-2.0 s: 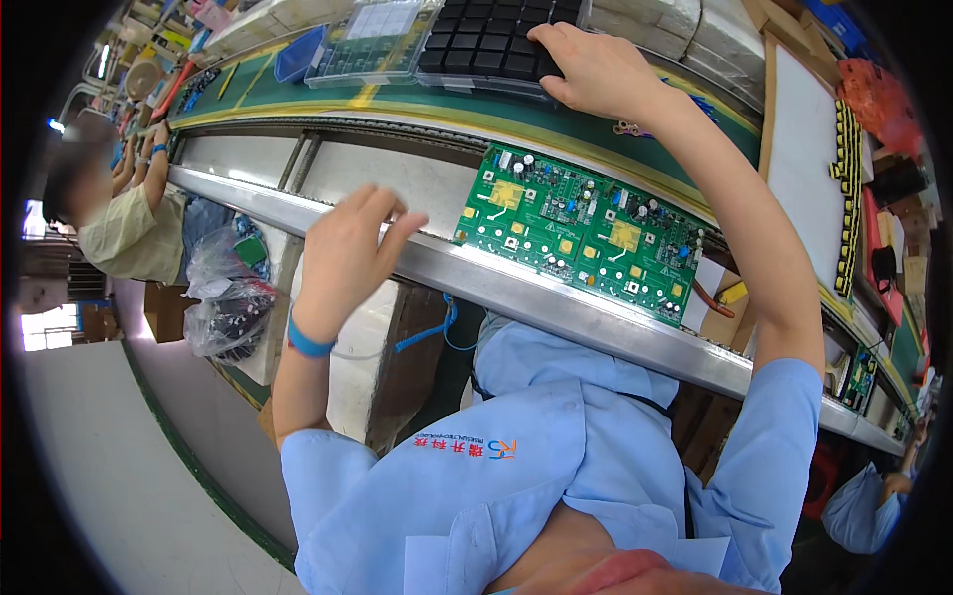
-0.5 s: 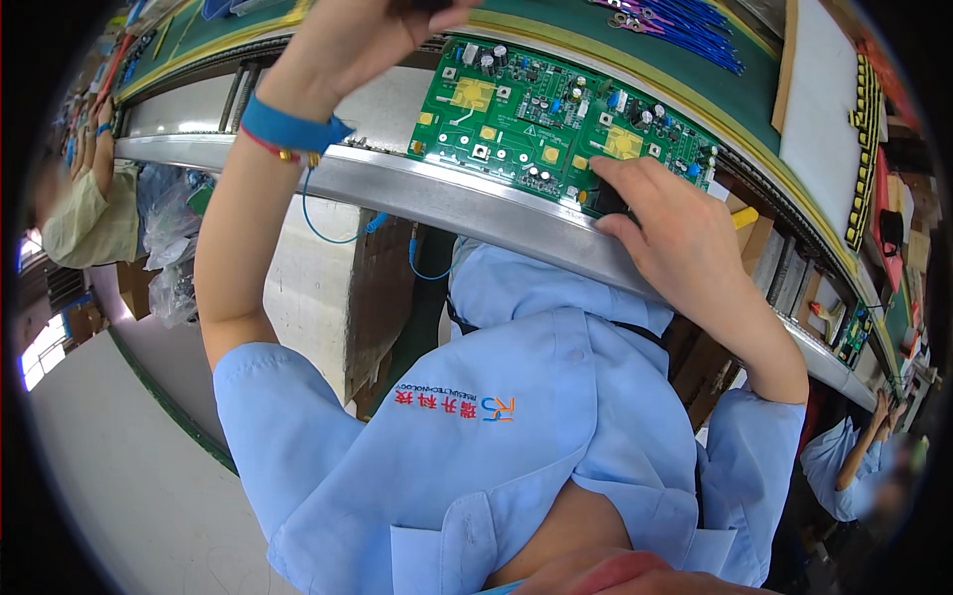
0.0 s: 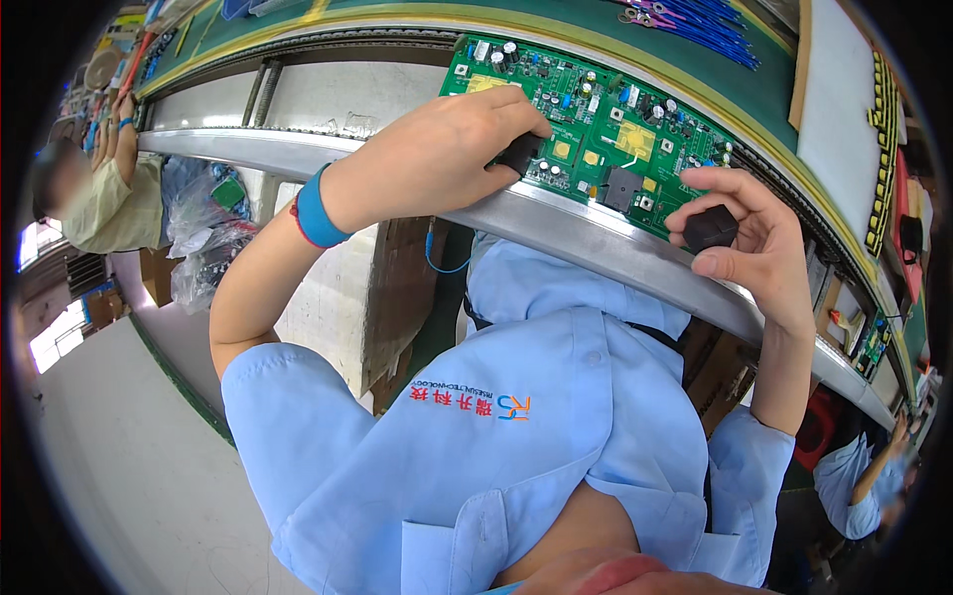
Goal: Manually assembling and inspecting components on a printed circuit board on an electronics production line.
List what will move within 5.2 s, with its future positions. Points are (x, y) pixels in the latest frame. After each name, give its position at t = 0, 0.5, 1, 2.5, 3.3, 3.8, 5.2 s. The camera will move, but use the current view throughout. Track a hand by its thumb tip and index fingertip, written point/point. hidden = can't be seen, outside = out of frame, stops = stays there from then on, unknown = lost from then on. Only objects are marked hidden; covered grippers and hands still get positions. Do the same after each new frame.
black cube relay: (710, 229) (736, 221) (690, 223) (722, 235) stops
black cube relay: (517, 152) (521, 156) (594, 163) stops
black cube relay: hidden hidden (459, 84) (532, 139) stops
small yellow transformer: hidden hidden hidden (883, 131) (860, 113) (774, 165) (757, 162)
left hand: (505, 170)/(544, 129) (507, 177)/(542, 132) (479, 125)/(489, 55) (599, 9)/outside outside (709, 12)/(695, 1) (672, 95)/(680, 88)
right hand: (691, 258)/(688, 181) (712, 254)/(711, 200) (679, 248)/(679, 179) (866, 137)/(875, 115) (854, 124)/(847, 91) (761, 183)/(766, 157) (869, 122)/(873, 109)

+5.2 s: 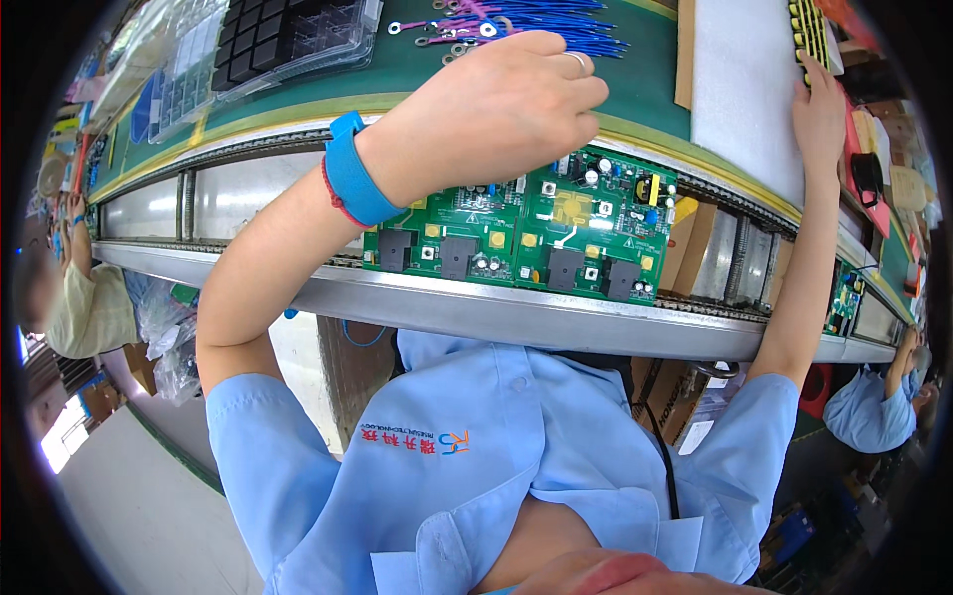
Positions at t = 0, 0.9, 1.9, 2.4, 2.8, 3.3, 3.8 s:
green circuit board: (521, 223) (521, 223) (521, 223) (521, 223) (521, 223) (521, 223) (539, 200)
small yellow transformer: hidden hidden (826, 70) (749, 79) (508, 163) stops
blue wire with ring terminal: hidden (543, 101) (583, 81) stops
blue wire with ring terminal: hidden hidden hidden (390, 44) (443, 77) (485, 46) (397, 77)
left hand: (549, 132)/(555, 123) (535, 89)/outside (388, 95)/(377, 95) (412, 136)/(406, 130) (401, 88)/(380, 55) (381, 101)/(369, 59) (305, 76)/(295, 58)
right hand: (802, 73)/(805, 57) (817, 90)/(821, 71) (823, 78)/(833, 69) (748, 104)/(757, 65) (543, 177)/(528, 149) (543, 177)/(529, 148) (412, 287)/(389, 259)

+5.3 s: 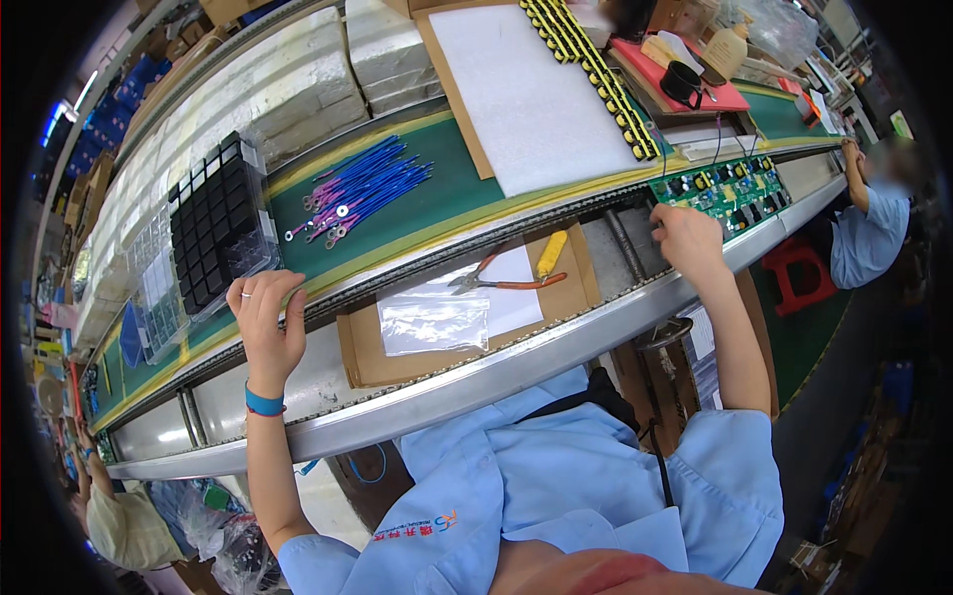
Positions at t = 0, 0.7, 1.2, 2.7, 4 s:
green circuit board: (725, 196) (753, 186) stops
green circuit board: hidden hidden hidden (171, 422) (414, 325)
left hand: (296, 293)/(297, 282) (324, 286)/(326, 282) (369, 288)/(370, 281) (149, 422)/(143, 437) (399, 365)/(367, 312)
right hand: (657, 232)/(657, 223) (690, 162)/(691, 156) (568, 66)/(554, 41) (598, 52)/(594, 34) (576, 55)/(567, 36)

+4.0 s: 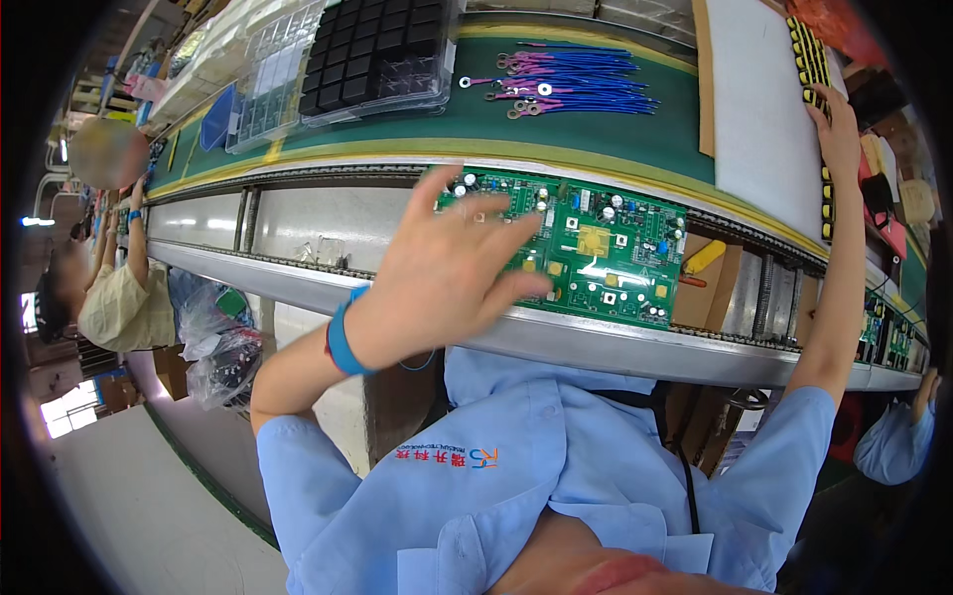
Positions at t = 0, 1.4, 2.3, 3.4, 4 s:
small yellow transformer: hidden hidden (703, 212) (662, 230) (531, 192)
blue wire with ring terminal: hidden (593, 126) (554, 118) (569, 141) (569, 141)
left hand: (536, 283)/(533, 208) (580, 122)/(578, 116) (576, 182)/(569, 178) (585, 71)/(580, 57) (589, 9)/(596, 6)
right hand: (814, 103)/(815, 82) (682, 243)/(673, 211) (693, 225)/(689, 188) (662, 251)/(645, 216) (533, 215)/(526, 183)

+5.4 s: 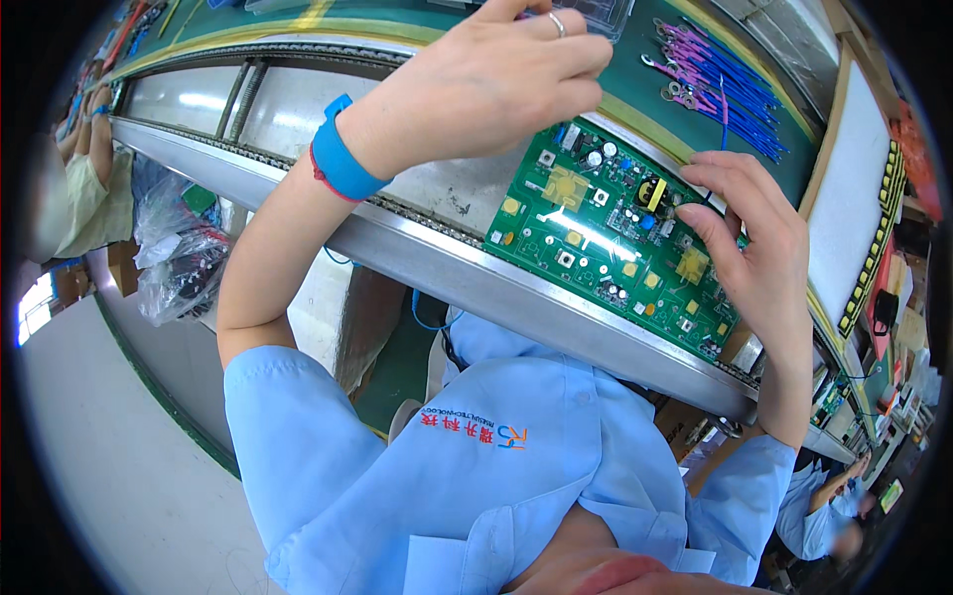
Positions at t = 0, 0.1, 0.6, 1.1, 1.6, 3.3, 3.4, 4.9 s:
black cube relay: hidden hidden hidden hidden (678, 318) (655, 301) stops
left hand: (559, 101)/(556, 98) (549, 103)/(550, 94) outside outside outside (548, 285)/(607, 276) (548, 285)/(608, 277) (567, 267)/(616, 183)
right hand: (691, 206)/(696, 176) (701, 184)/(704, 150) outside outside (675, 342)/(694, 291) (702, 359)/(718, 314) (702, 357)/(719, 314) (693, 353)/(712, 318)

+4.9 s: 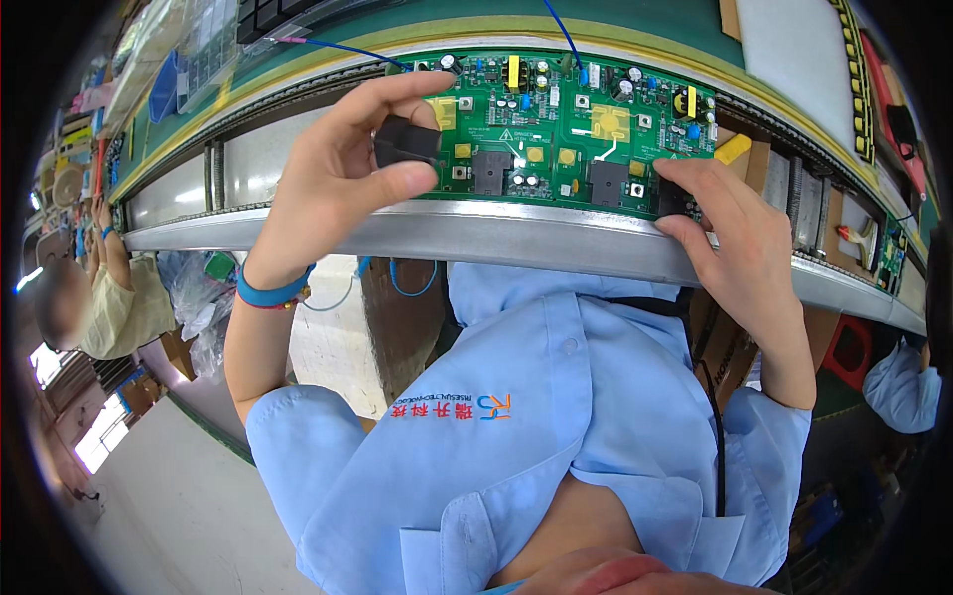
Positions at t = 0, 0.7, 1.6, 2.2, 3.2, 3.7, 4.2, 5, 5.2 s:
green circuit board: (558, 131) (558, 131) (558, 131) (798, 190) (892, 254) (911, 276) hidden hidden hidden
black cube relay: (405, 144) (422, 169) (441, 173) hidden hidden hidden hidden hidden hidden
left hand: (432, 174)/(448, 82) (411, 198)/(430, 141) (383, 135)/(400, 126) (617, 156)/(656, 141) (573, 170)/(592, 149) (584, 170)/(594, 148) (574, 148)/(570, 131) (565, 138)/(573, 119) (565, 137)/(572, 119)
right hand: (671, 224)/(664, 171) (717, 121)/(708, 76) (698, 146)/(687, 104) (680, 198)/(682, 183) (841, 226)/(849, 216) (881, 180)/(883, 175) outside/(789, 9) (782, 2)/(791, 14) (782, 3)/(791, 14)

